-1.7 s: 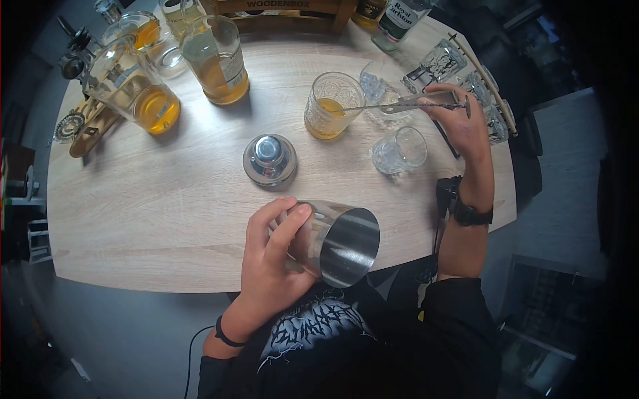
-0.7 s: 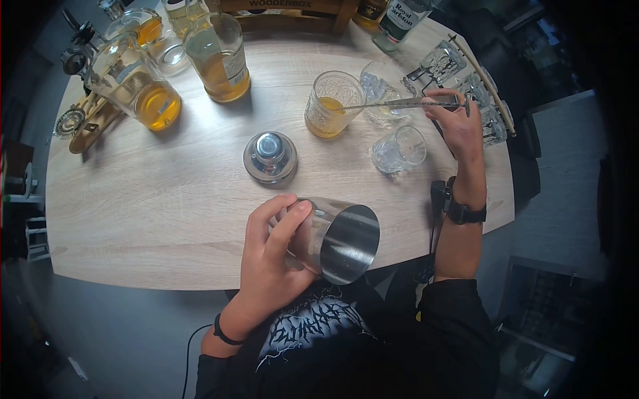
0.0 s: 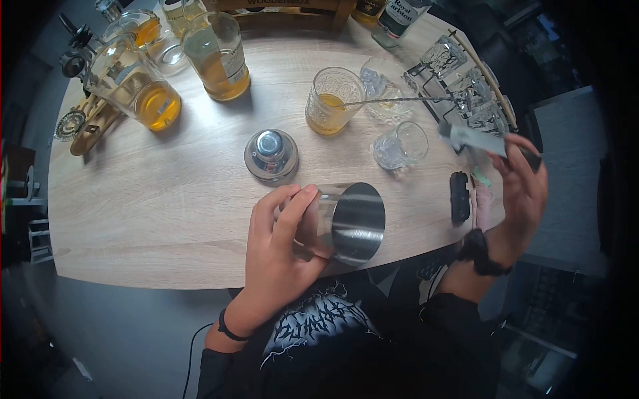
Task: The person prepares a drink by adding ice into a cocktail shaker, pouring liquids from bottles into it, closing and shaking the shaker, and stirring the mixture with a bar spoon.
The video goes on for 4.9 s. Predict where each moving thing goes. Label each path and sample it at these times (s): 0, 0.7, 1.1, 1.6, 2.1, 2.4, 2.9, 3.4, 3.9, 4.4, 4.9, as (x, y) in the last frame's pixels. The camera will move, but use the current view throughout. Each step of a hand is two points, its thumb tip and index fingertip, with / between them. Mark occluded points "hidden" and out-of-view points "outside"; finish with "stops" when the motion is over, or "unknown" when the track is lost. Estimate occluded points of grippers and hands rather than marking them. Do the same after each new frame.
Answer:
metal ice tongs: (489, 145) (388, 230) (361, 231) (418, 228) (457, 110) (427, 95) (414, 94) (446, 98) (440, 224) (431, 235) (451, 109)
left hand: (321, 242)/(315, 188) (324, 243)/(322, 188) (321, 241)/(322, 190) (323, 242)/(320, 189) (320, 241)/(316, 187) (320, 242)/(315, 187) (320, 243)/(314, 188) (320, 244)/(312, 188) (325, 244)/(316, 189) (328, 253)/(297, 194) (328, 248)/(298, 190)
right hand: (518, 147)/(508, 134) (367, 235)/(370, 208) (353, 238)/(350, 219) (396, 240)/(397, 199) (473, 115)/(475, 101) (431, 98)/(436, 82) (425, 98)/(427, 86) (464, 99)/(463, 92) (451, 248)/(465, 205) (429, 266)/(453, 224) (456, 112)/(460, 94)

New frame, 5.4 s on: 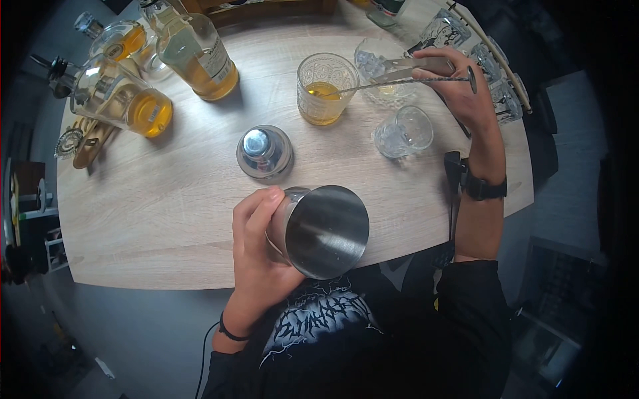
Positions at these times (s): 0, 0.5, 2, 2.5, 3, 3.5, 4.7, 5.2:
steel cocktail shaker tin: (320, 231) (317, 230) (304, 234) (284, 232) (274, 230) (265, 230) stops
metal ice tongs: (411, 69) (406, 71) (338, 263) (492, 227) (426, 87) (407, 91) (405, 85) (407, 82)
right hand: (418, 74)/(417, 53) (413, 78)/(411, 61) (336, 270)/(314, 242) (534, 270)/(541, 195) (457, 88)/(456, 78) (423, 99)/(431, 80) (450, 86)/(450, 78) (449, 87)/(447, 79)

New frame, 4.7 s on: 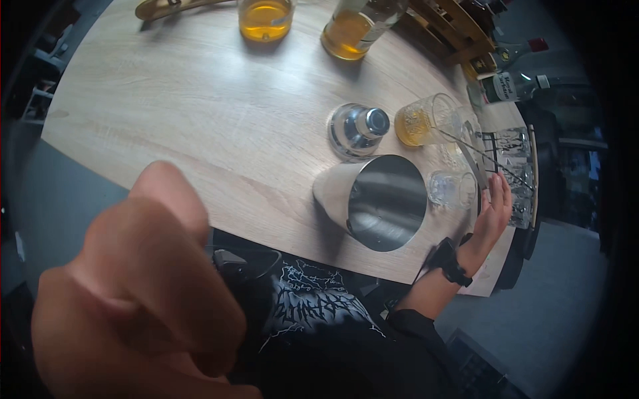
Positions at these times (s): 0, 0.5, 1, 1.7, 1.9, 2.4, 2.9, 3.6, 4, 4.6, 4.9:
clear spouted bottle of orange liquid: (266, 14) (266, 14) (266, 14) outside outside outside (110, 83) (124, 126) (132, 130) (122, 129) (121, 128)

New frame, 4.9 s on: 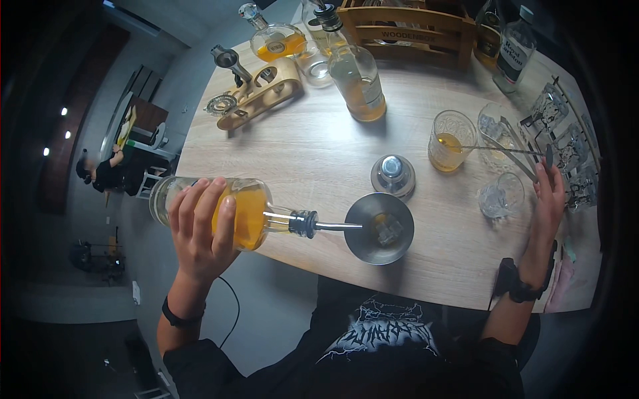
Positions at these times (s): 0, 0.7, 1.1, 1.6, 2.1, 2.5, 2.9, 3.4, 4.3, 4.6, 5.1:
clear spouted bottle of orange liquid: (223, 210) (219, 208) (228, 209) (224, 144) (265, 87) (276, 89) (281, 85) (281, 81) (272, 79) stops
spouted whisky bottle with white label: (355, 78) (355, 78) (355, 78) (355, 78) (355, 78) (355, 78) (355, 78) (355, 78) (358, 78) (364, 80) (321, 132)
left hand: (234, 211)/(232, 198) (231, 208)/(232, 200) (254, 214)/(227, 188) (251, 159)/(186, 102) (283, 77)/(231, 60) (285, 70)/(236, 62) (292, 70)/(242, 62) (294, 68)/(244, 63) (378, 56)/(353, 45) (380, 65)/(362, 54) (339, 135)/(339, 104)

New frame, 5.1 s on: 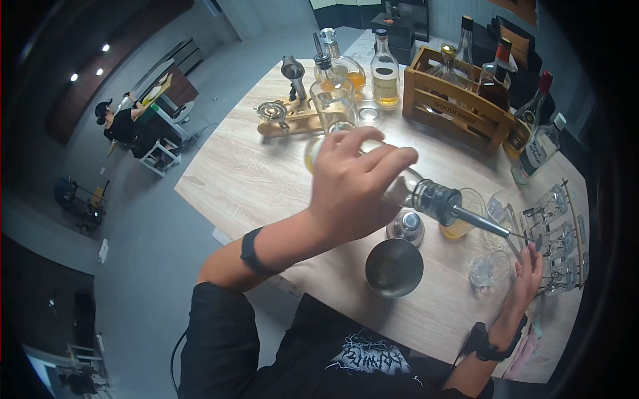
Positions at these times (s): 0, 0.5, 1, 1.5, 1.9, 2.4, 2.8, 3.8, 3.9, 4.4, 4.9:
spouted whisky bottle with white label: (374, 175) (278, 185) (271, 191) (267, 189) (282, 201) (355, 170) (387, 138) (396, 130) stops
left hand: (395, 184)/(409, 162) (314, 196)/(323, 194) (308, 198)/(318, 197) (307, 197)/(315, 195) (311, 207)/(323, 194) (382, 174)/(379, 150) (414, 125)/(407, 112) (418, 114)/(402, 99) (419, 119)/(398, 95) (373, 244)/(353, 163) (363, 315)/(357, 250)
right hand: (529, 249)/(529, 245) (529, 250)/(530, 243) (527, 249)/(528, 244) (527, 249)/(528, 244) (527, 250)/(528, 244) (528, 250)/(529, 243) (528, 249)/(529, 244) (525, 250)/(527, 244) (525, 249)/(527, 244) (528, 249)/(532, 243) (455, 273)/(456, 252)

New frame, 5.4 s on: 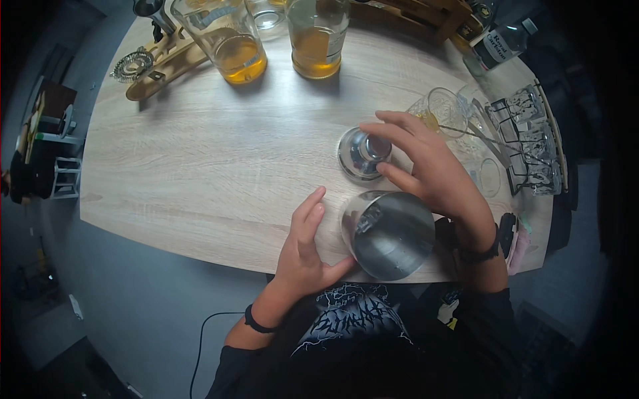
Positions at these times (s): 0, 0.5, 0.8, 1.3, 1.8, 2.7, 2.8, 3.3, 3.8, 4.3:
steel cocktail shaker tin: (387, 233) (387, 233) (387, 233) (375, 241) (395, 246) (371, 275) (368, 279) (344, 304) (347, 259) (321, 254)
domed steel shaker lid: (364, 153) (399, 111) (454, 209) (409, 234) (422, 219) (365, 248) (357, 252) (308, 272) (255, 276) (222, 279)
left hand: (357, 253)/(325, 203) (354, 251)/(327, 201) (359, 270)/(311, 204) (396, 283)/(362, 200) (409, 275)/(371, 194) unknown
right hand: (389, 163)/(371, 126) (417, 136)/(418, 88) (478, 258)/(511, 157) (416, 281)/(421, 229) (423, 269)/(430, 211) unknown

